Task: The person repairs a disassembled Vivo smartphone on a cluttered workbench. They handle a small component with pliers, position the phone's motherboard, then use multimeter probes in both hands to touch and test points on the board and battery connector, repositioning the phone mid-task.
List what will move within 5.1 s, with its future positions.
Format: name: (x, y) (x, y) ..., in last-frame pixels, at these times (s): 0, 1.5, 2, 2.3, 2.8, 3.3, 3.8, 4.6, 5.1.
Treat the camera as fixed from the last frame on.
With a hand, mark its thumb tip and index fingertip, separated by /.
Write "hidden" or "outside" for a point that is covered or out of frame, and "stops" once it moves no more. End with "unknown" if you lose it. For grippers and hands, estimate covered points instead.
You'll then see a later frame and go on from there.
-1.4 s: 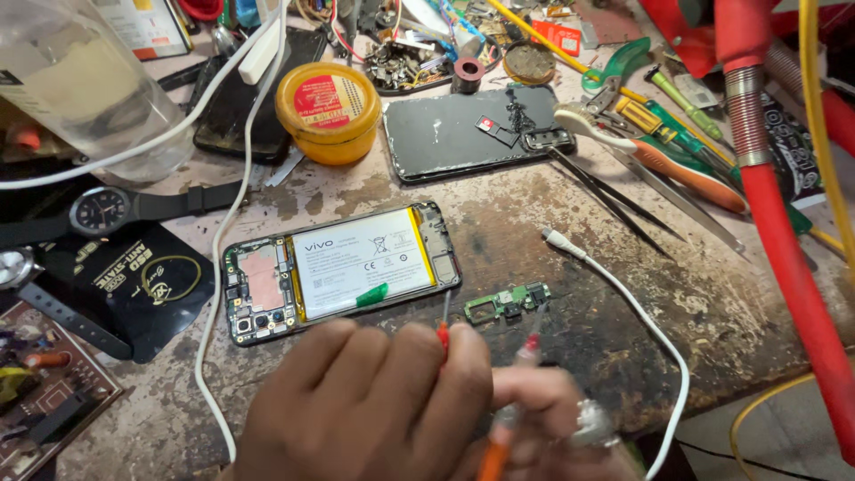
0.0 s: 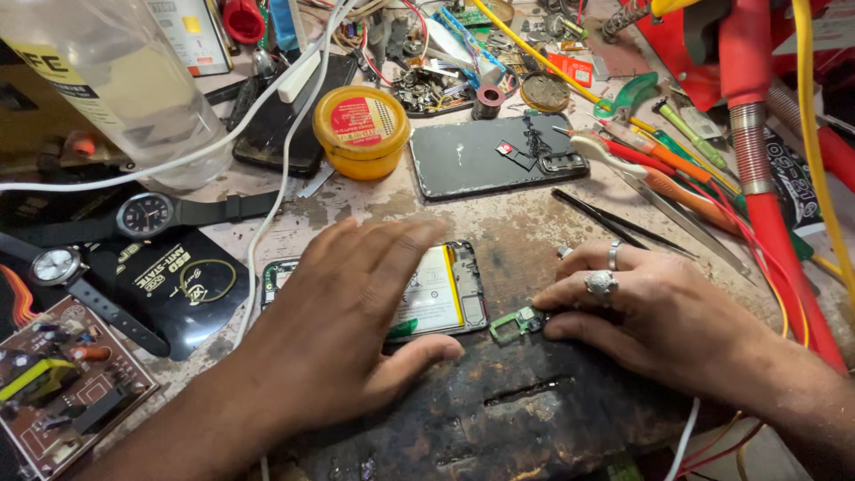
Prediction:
opened Vivo phone with exposed battery: (381, 297) (374, 310) stops
small green charging board: (521, 322) (467, 304) (464, 301) (467, 301) (463, 302) (463, 301) (465, 307) stops
black tweezers: (621, 227) (621, 227) (621, 227) (621, 227) (621, 227) (621, 227) (621, 227) (616, 166) (534, 176)
left hand: (454, 349)/(432, 216) (460, 376)/(447, 275) (462, 376)/(449, 279) (460, 375)/(449, 280) (458, 372)/(448, 279) (463, 373)/(454, 262) (465, 366)/(461, 287) (468, 372)/(449, 255) (462, 374)/(448, 251)
right hand: (559, 333)/(544, 307) (496, 352)/(471, 282) (487, 356)/(459, 285) (486, 353)/(467, 283) (490, 378)/(475, 295) (504, 405)/(477, 324) (537, 305)/(517, 272) (566, 230)/(556, 199) (514, 211)/(509, 196)

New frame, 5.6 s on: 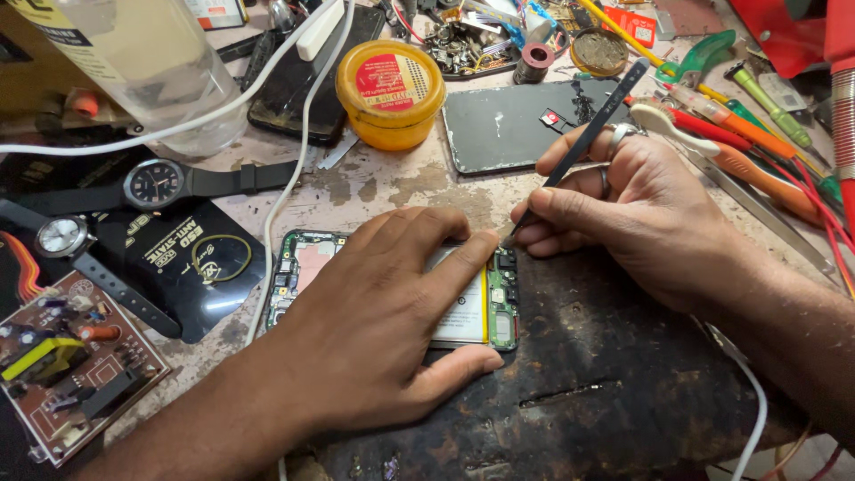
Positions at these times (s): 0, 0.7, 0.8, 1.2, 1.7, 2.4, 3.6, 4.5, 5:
black tweezers: (578, 150) (578, 148) (578, 148) (577, 149) (580, 149) (577, 150) (603, 159) (611, 163) (619, 169)
right hand: (548, 192)/(545, 174) (545, 192)/(542, 178) (546, 192)/(543, 178) (546, 191)/(542, 176) (548, 194)/(542, 177) (544, 194)/(541, 177) (556, 212)/(554, 182) (557, 221)/(557, 185) (553, 225)/(561, 189)

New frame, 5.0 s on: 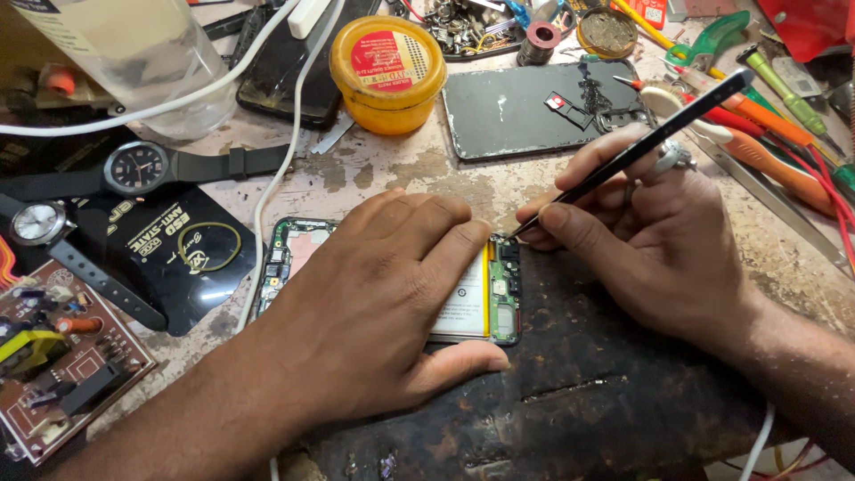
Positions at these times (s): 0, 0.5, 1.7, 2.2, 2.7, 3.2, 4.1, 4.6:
opened Vivo phone with exposed battery: (390, 281) (390, 280) (401, 273) (393, 264) (388, 265) (385, 265) (384, 264) (393, 262)
black tweezers: (631, 154) (631, 150) (596, 214) (593, 283) (592, 285) (562, 336) (543, 343) (632, 186)
left hand: (505, 368)/(477, 222) (505, 368)/(476, 224) (499, 377)/(483, 247) (488, 364)/(480, 233) (487, 363)/(478, 228) (490, 358)/(482, 232) (490, 356)/(480, 230) (495, 355)/(501, 252)
right hand: (556, 213)/(566, 177) (554, 214)/(564, 181) (579, 224)/(550, 229) (545, 260)/(518, 249) (552, 261)/(514, 249) (560, 278)/(505, 254) (551, 292)/(513, 257) (593, 199)/(595, 155)

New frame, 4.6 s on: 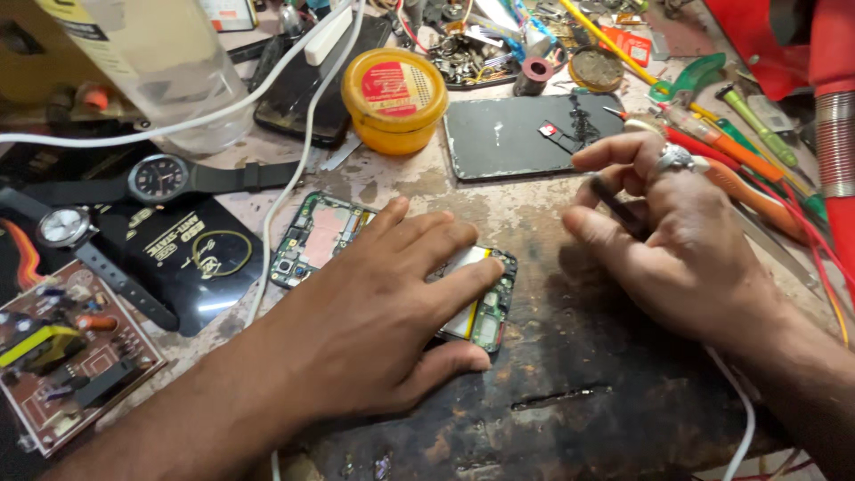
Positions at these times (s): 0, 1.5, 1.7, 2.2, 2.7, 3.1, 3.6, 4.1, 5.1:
opened Vivo phone with exposed battery: (394, 271) (395, 275) (392, 274) (394, 276) (399, 276) (399, 276) (399, 276) (399, 276) (413, 282)
black tweezers: (617, 208) (584, 252) stops
red test probe: (692, 144) (692, 144) (692, 144) (696, 154) (748, 139) (570, 473) (318, 334) (326, 293) (348, 292)
orange test probe with LED: (729, 146) (729, 135) (788, 79) (784, 184) (803, 208) (786, 246) (765, 292) (670, 228) (577, 300)
left hand: (487, 365)/(495, 267) (500, 371)/(490, 258) (495, 369)/(489, 258) (500, 371)/(490, 255) (507, 353)/(501, 225) (545, 441)/(594, 379) (373, 280)/(431, 180) (426, 221)/(442, 240) (453, 239)/(449, 228)
right hand: (582, 220)/(585, 179) (694, 171)/(704, 134) (822, 113)/(819, 75) (787, 187)/(782, 171) (792, 219)/(798, 203) (650, 476)/(636, 446) (742, 287)/(754, 267) (636, 233)/(655, 206) (522, 310)/(538, 256)

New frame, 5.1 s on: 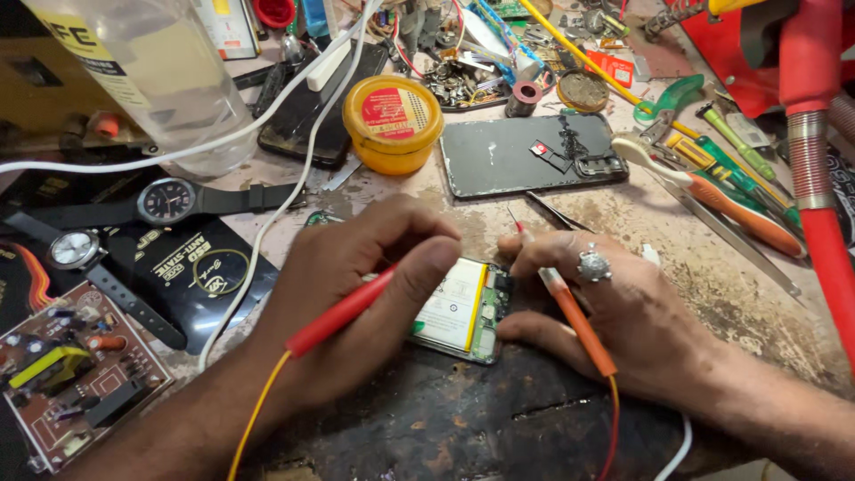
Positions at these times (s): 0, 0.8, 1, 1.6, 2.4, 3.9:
red test probe: (350, 307) (388, 307) (388, 289) (424, 260) (422, 262) (441, 306)
orange test probe with LED: (572, 311) (601, 287) (640, 237) (644, 245) (624, 248) (636, 261)
left hand: (451, 255)/(447, 243) (474, 284)/(455, 243) (475, 299)/(475, 255) (501, 259)/(498, 242) (502, 263)/(489, 251) (497, 304)/(493, 278)
right hand: (519, 322)/(533, 269) (543, 314)/(534, 249) (591, 234)/(559, 197) (560, 234)/(545, 218) (558, 253)/(552, 225) (563, 290)/(551, 261)

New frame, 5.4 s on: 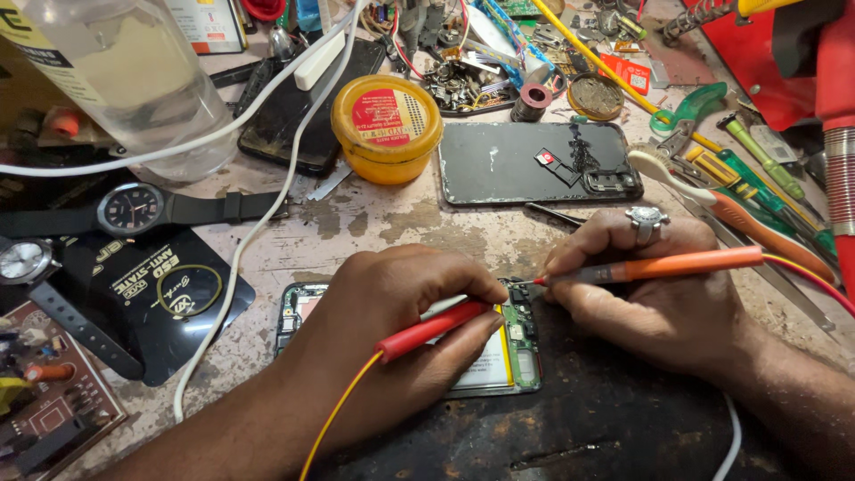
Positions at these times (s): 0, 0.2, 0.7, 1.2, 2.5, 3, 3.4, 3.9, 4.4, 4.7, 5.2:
red test probe: (434, 327) (436, 328) (439, 326) (439, 331) (301, 249) (225, 274) (239, 265) (249, 281) (239, 275) (241, 260) (258, 248)
orange test probe with LED: (655, 267) (655, 269) (666, 276) (683, 281) (682, 269) (688, 269) (684, 270) (689, 276) (670, 295) (663, 289) (645, 236)
left hand: (496, 327)/(494, 303) (496, 327)/(495, 302) (495, 328)/(497, 303) (497, 330)/(500, 304) (425, 307)/(403, 290) (330, 331)/(325, 299) (325, 318)/(320, 296) (328, 322)/(315, 289) (332, 321)/(314, 294) (340, 314)/(317, 286) (335, 306)/(325, 274)
right hand: (566, 290)/(564, 274) (570, 290)/(566, 274) (576, 297)/(567, 282) (589, 313)/(577, 306) (574, 309)/(569, 286) (574, 311)/(573, 289) (573, 311)/(574, 287) (574, 316)/(583, 300) (552, 315)/(582, 303) (547, 309)/(577, 296) (540, 283)/(555, 271)

